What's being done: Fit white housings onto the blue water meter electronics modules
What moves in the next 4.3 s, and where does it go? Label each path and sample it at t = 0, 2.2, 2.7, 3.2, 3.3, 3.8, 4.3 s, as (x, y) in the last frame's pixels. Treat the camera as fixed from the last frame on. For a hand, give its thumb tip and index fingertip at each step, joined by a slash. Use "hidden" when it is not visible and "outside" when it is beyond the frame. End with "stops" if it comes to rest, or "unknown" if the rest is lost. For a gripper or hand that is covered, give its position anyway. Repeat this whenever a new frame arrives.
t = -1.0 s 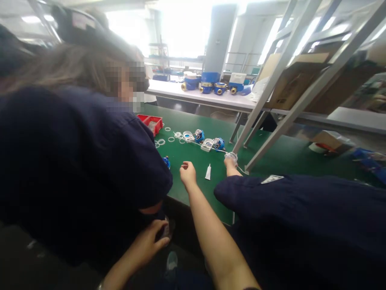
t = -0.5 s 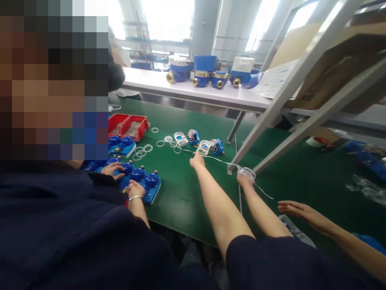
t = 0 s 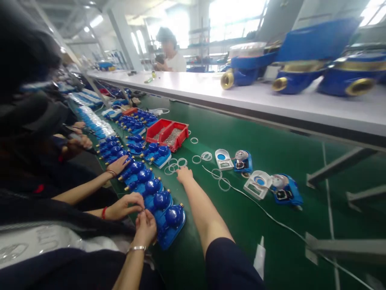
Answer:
long white strip: (271, 219) (271, 219) (271, 219) (271, 219) (271, 219) (271, 219) (295, 228)
bunch of translucent rings: (175, 167) (211, 166) (209, 163) (247, 226) (259, 243) outside outside
right hand: (176, 175)/(177, 172) (190, 139)/(192, 134) (193, 162)/(202, 154) (220, 216)/(227, 203) (233, 230)/(238, 216) outside outside

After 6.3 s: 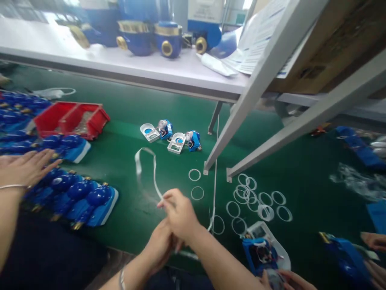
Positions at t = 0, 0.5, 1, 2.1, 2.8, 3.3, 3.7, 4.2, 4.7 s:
blue water meter module: (192, 141) (192, 138) (187, 154) (173, 178) (165, 196) (162, 208) (165, 204) (163, 203) (159, 205)
white meter housing: (177, 143) (177, 143) (170, 151) (164, 200) (183, 200) (177, 202) stops
translucent sealing ring: (197, 193) (197, 193) (197, 193) (201, 199) (173, 233) (166, 246) (166, 236) (166, 213) (161, 217)
right hand: (165, 204)/(162, 201) (188, 142)/(191, 139) (189, 154)/(188, 149) (202, 193)/(201, 196) (175, 223)/(171, 222) (170, 232)/(168, 226) (171, 225)/(167, 222) (172, 202)/(170, 204) (167, 207)/(165, 210)

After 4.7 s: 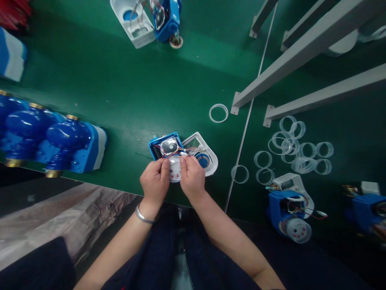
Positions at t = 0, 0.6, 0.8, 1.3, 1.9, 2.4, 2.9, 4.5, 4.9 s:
blue water meter module: (169, 155) (172, 154) (174, 156) (173, 157) (173, 157) (173, 157) (173, 157) (181, 166) (179, 164)
white meter housing: (201, 153) (201, 153) (203, 153) (201, 154) (198, 149) (199, 150) (207, 148) hidden (204, 161)
left hand: (167, 162)/(169, 164) (169, 160)/(169, 164) (169, 159)/(169, 164) (149, 152)/(152, 149) (187, 143)/(191, 151) (189, 140)/(192, 143) (157, 128)/(156, 131) (180, 163)/(183, 163) (171, 163)/(173, 164)
right hand: (183, 158)/(178, 161) (187, 160)/(182, 162) (205, 160)/(213, 155) (209, 147)/(209, 149) (201, 144)/(201, 149) (205, 142)/(202, 141) (216, 150)/(220, 140) unknown

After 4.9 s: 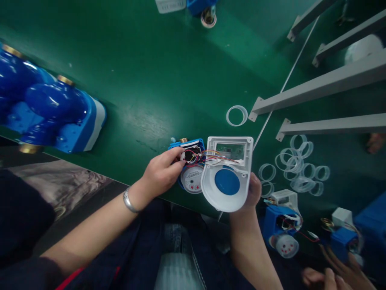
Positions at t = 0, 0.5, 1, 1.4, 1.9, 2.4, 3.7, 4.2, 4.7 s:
blue water meter module: (191, 167) (188, 167) (186, 166) (186, 165) (180, 165) (178, 162) (184, 238) (140, 175) (100, 138)
white meter housing: (227, 172) (218, 166) (208, 167) (207, 167) (193, 160) (191, 158) (181, 203) (163, 159) (124, 129)
left hand: (183, 164)/(184, 165) (194, 165)/(195, 147) (189, 156)/(190, 154) (188, 150)/(190, 150) (188, 145)/(186, 153) (175, 146)/(173, 138) (191, 161)/(189, 168) (127, 180)/(125, 164) (114, 154)/(128, 135)
right hand: (247, 172)/(234, 165) (232, 171)/(231, 142) (215, 172)/(216, 144) (210, 176)/(214, 147) (192, 174)/(197, 148) (187, 172)/(191, 151) (205, 195)/(191, 179) unknown

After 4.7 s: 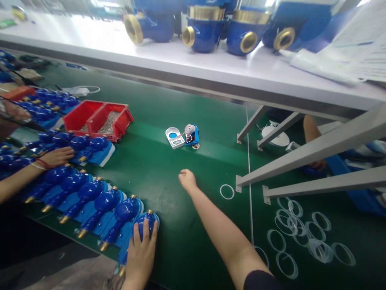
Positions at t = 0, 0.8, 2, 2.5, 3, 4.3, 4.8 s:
white meter housing: (157, 219) (157, 220) (161, 226) stops
blue water meter module: (192, 135) (195, 164) (196, 235) hidden hidden (193, 239) (196, 239)
white meter housing: (175, 138) (173, 167) (218, 248) (220, 242) (223, 236) (220, 244) (226, 261)
left hand: (148, 241)/(158, 223) (154, 236)/(155, 219) (196, 232)/(196, 235) unknown
right hand: (181, 161)/(184, 157) (205, 167)/(199, 160) (226, 229)/(223, 224) unknown

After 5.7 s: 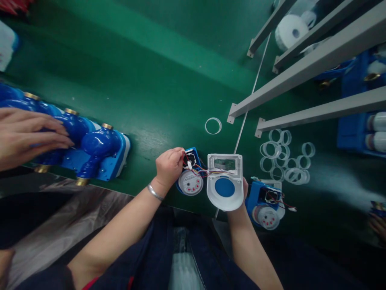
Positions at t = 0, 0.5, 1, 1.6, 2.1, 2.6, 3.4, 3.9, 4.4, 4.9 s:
white meter housing: (225, 181) (220, 177) (209, 175) (198, 170) (195, 169) (196, 169) (194, 169) (189, 172) (189, 166) (188, 164)
left hand: (182, 154)/(185, 155) (182, 170)/(178, 154) (197, 173)/(192, 159) (187, 163)/(188, 155) (187, 159)/(192, 155) (185, 157)/(189, 149) (181, 163)/(180, 164) (180, 157)/(178, 160) (181, 155)/(183, 160) (177, 161)/(180, 154)
right hand: (240, 174)/(225, 171) (236, 171)/(223, 167) (219, 174)/(214, 152) (202, 171)/(202, 150) (198, 172)/(201, 150) (199, 170)/(202, 150) (197, 173)/(200, 151) (190, 179)/(195, 154) (185, 173)/(194, 152) (186, 173)/(193, 152)

